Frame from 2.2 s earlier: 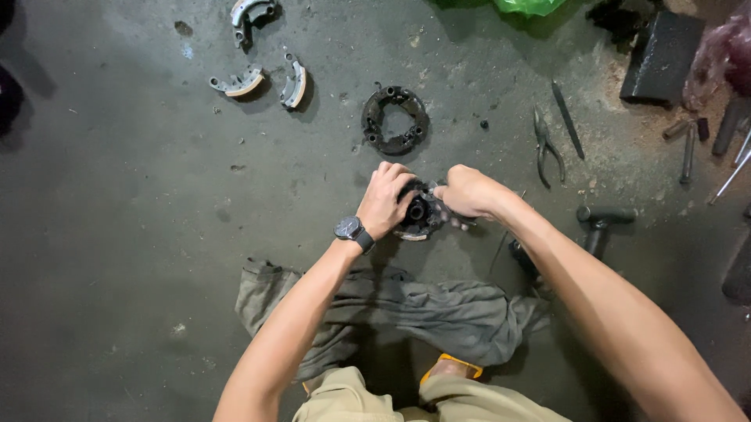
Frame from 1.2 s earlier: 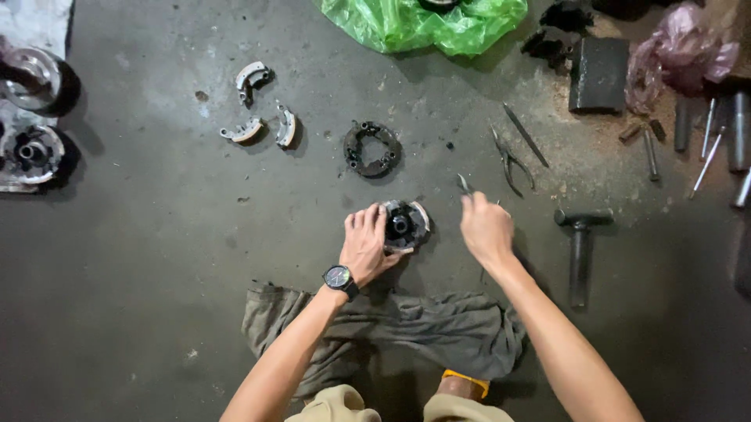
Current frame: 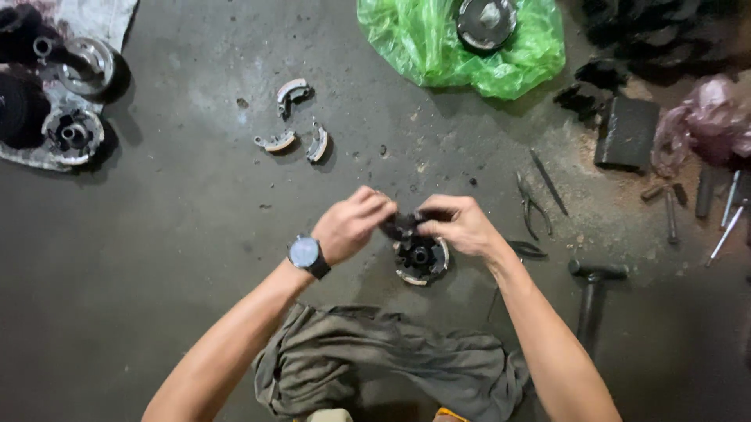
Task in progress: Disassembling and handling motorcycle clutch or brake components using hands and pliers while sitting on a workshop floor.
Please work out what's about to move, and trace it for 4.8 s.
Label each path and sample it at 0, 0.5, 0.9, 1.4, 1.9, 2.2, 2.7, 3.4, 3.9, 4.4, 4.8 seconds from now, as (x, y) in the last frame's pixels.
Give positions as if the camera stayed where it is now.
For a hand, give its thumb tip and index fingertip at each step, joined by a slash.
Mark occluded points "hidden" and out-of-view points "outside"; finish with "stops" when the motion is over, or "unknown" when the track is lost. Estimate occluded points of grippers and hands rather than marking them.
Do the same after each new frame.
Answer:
dark ring of linked clutch shoes: (406, 223) (418, 217) (411, 211) (416, 219) (389, 204) (398, 204) (392, 203) (411, 206) (408, 206) (389, 205) (389, 200)
needle-nose pliers: (529, 205) (529, 205) (529, 205) (529, 205) (529, 205) (529, 205) (529, 205) (529, 205) (529, 205) (527, 184) (438, 233)
left hand: (372, 221)/(393, 205) (409, 223)/(404, 209) (401, 218)/(395, 208) (406, 218)/(395, 217) (376, 207)/(382, 207) (380, 209)/(385, 206) (376, 205)/(372, 199) (395, 210)/(386, 203) (390, 208)/(386, 205) (380, 207)/(379, 205) (387, 204)/(381, 205)
right hand: (423, 230)/(419, 214) (431, 211)/(430, 194) (418, 212)/(424, 203) (418, 214)/(420, 204) (436, 208)/(429, 204) (420, 215)/(409, 212) (427, 212)/(427, 207) (423, 211)/(418, 202) (523, 236)/(532, 225) (517, 201)/(537, 191) (439, 245)/(432, 248)

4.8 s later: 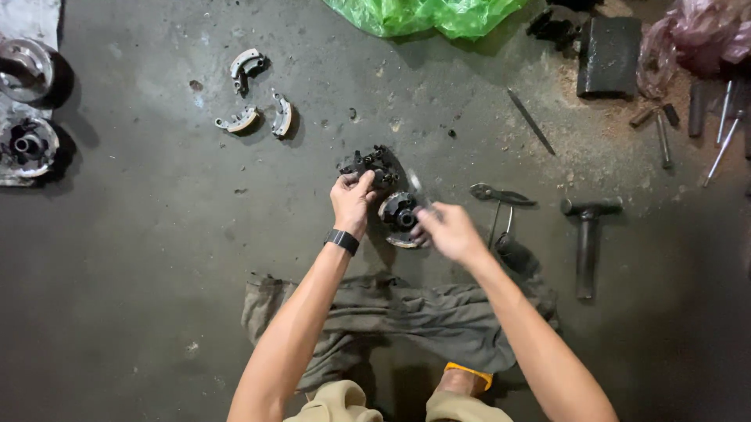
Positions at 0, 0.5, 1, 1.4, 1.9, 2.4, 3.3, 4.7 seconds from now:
dark ring of linked clutch shoes: (368, 168) (372, 168) (381, 168) (391, 164) (389, 164) (392, 155) (368, 150) (376, 171)
needle-nose pliers: (420, 196) (404, 200) (400, 202) (409, 196) (409, 198) (407, 197) (407, 208) (399, 206)
left hand: (368, 172)/(362, 174) (371, 174)/(365, 176) (379, 170)/(369, 163) (380, 166)/(379, 163) (383, 169)/(379, 168) (381, 158)/(375, 159) (357, 159)/(348, 169) (369, 184)/(368, 182)
right hand: (425, 209)/(418, 213) (409, 215)/(410, 221) (402, 218)/(406, 222) (410, 214)/(416, 222) (411, 215)/(420, 221) (406, 215)/(411, 215) (404, 222)/(406, 228) (405, 227)/(416, 231)

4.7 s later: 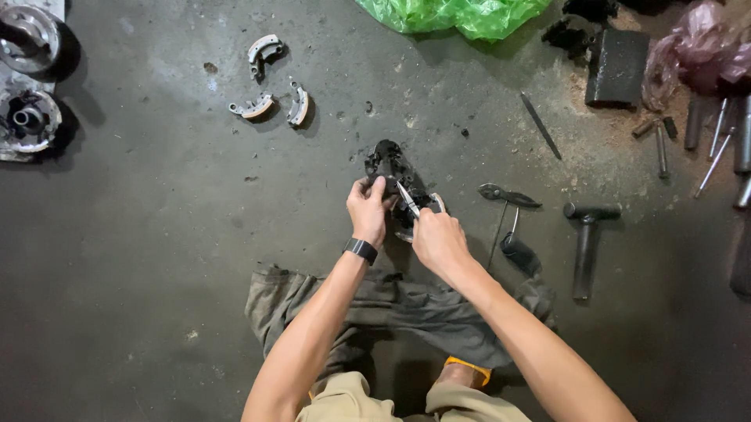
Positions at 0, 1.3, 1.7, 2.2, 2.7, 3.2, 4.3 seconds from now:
dark ring of linked clutch shoes: (386, 165) (378, 177) (399, 178) (390, 158) (367, 133) stops
single dark clutch shoe: hidden hidden hidden (427, 157) (414, 175) (404, 179) (387, 185)
needle-nose pliers: (410, 202) (462, 200) (497, 212) (497, 212) (497, 212) (497, 212) (462, 210)
left hand: (379, 178)/(377, 177) (374, 169)/(376, 164) (385, 171)/(391, 170) (385, 148)/(384, 141) (408, 173)/(410, 167) (402, 179)/(404, 173) (383, 178)/(384, 178)
right hand: (416, 222)/(426, 226) (450, 208)/(464, 172) (414, 174)/(420, 155) (410, 169)/(415, 153) (439, 173)/(437, 169) (429, 190)/(425, 187) (460, 226)/(476, 210)

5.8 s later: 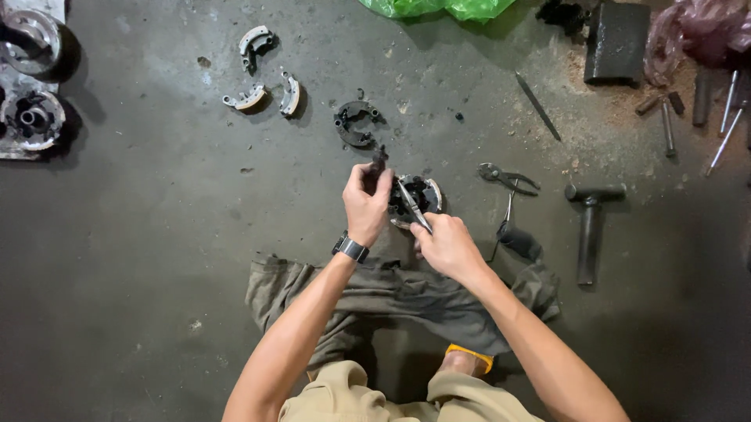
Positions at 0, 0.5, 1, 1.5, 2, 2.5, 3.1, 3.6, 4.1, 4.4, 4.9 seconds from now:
single dark clutch shoe: (377, 169) (405, 178) (379, 174) (381, 177) (385, 172) (395, 169) (401, 179) (396, 183) (383, 180) (365, 179) (369, 179)
needle-nose pliers: (414, 207) (426, 213) (420, 212) (417, 208) (419, 211) hidden hidden (460, 208) stops
hook tool with thick black handle: (516, 238) (516, 238) (516, 238) (516, 238) (516, 238) (516, 238) (516, 238) (516, 238) (516, 238) (516, 238) (536, 221)
left hand: (390, 172)/(381, 169) (399, 183)/(397, 168) (381, 174)/(380, 172) (389, 177)/(385, 174) (383, 163)/(381, 168) (387, 171)/(392, 164) (401, 181)/(405, 172) (397, 187)/(397, 176) (388, 178)/(386, 175) (364, 172)/(361, 171) (367, 173)/(363, 173)
right hand: (414, 225)/(420, 235) (424, 228)/(431, 231) (419, 230)/(426, 238) (419, 225)/(428, 228) (421, 227)/(428, 222) (443, 193)/(439, 184) (427, 192)/(418, 183) (420, 193)/(411, 190) (449, 182)/(453, 172) (530, 191)/(533, 188) (519, 218)/(526, 220)

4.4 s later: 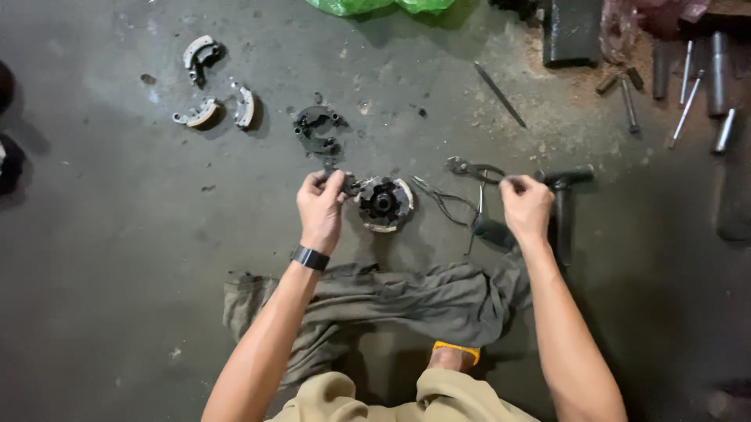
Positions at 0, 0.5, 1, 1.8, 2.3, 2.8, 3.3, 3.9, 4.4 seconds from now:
single dark clutch shoe: (340, 181) (344, 180) (345, 179) (344, 177) (353, 182) (361, 187) (364, 197) stops
thin metal rod: (476, 213) (476, 213) (485, 221) (378, 221) (391, 228) (403, 237) (408, 267) (405, 261) (393, 246)
hook tool with thick black handle: (492, 230) (515, 208) (513, 215) stops
left hand: (339, 173)/(336, 172) (342, 174)/(338, 175) (345, 174)/(342, 176) (357, 178)/(348, 182) (365, 185)/(358, 190) (368, 193)/(366, 185) (369, 199)/(373, 197) (377, 206)/(374, 199) (374, 200)/(370, 197)
right hand: (507, 178)/(510, 175) (499, 206)/(507, 207) (477, 203)/(491, 206) (396, 220)/(393, 210) (397, 219)/(398, 208) (392, 205)/(404, 210) (391, 218)/(401, 207) (396, 228)/(402, 222) (398, 222)/(398, 213)

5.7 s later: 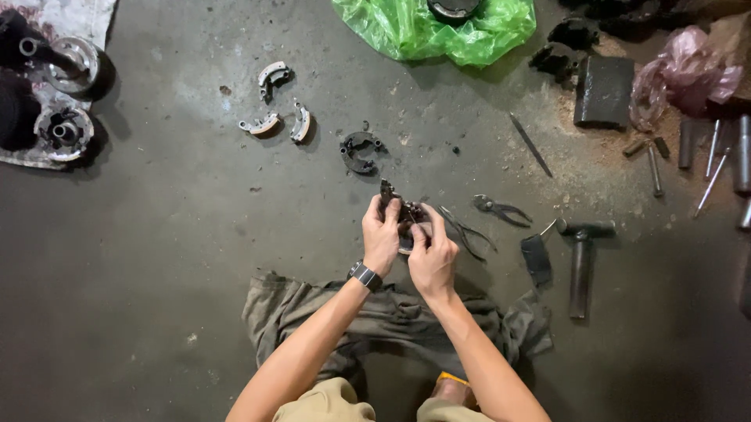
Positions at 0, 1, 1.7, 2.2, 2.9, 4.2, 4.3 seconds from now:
round clutch hub with pale shoes: (411, 231) (411, 231) (411, 231) (411, 231) (411, 224) (446, 193) (446, 193)
single dark clutch shoe: (394, 203) (385, 203) (391, 206) (377, 197) (368, 192) (382, 200) (389, 202)
thin metal rod: (414, 223) (420, 229) (412, 228) (528, 234) (516, 245) stops
left hand: (396, 200)/(399, 203) (386, 199)/(391, 201) (392, 203)/(395, 204) (370, 191)/(373, 189) (367, 192)/(372, 188) (379, 201)/(384, 188) (386, 204)/(392, 192)
right hand: (416, 225)/(424, 204) (419, 233)/(422, 228) (413, 230)/(416, 225) (481, 193)/(486, 185) (421, 225)/(440, 209) (505, 248)/(515, 259) (503, 247)/(507, 259)

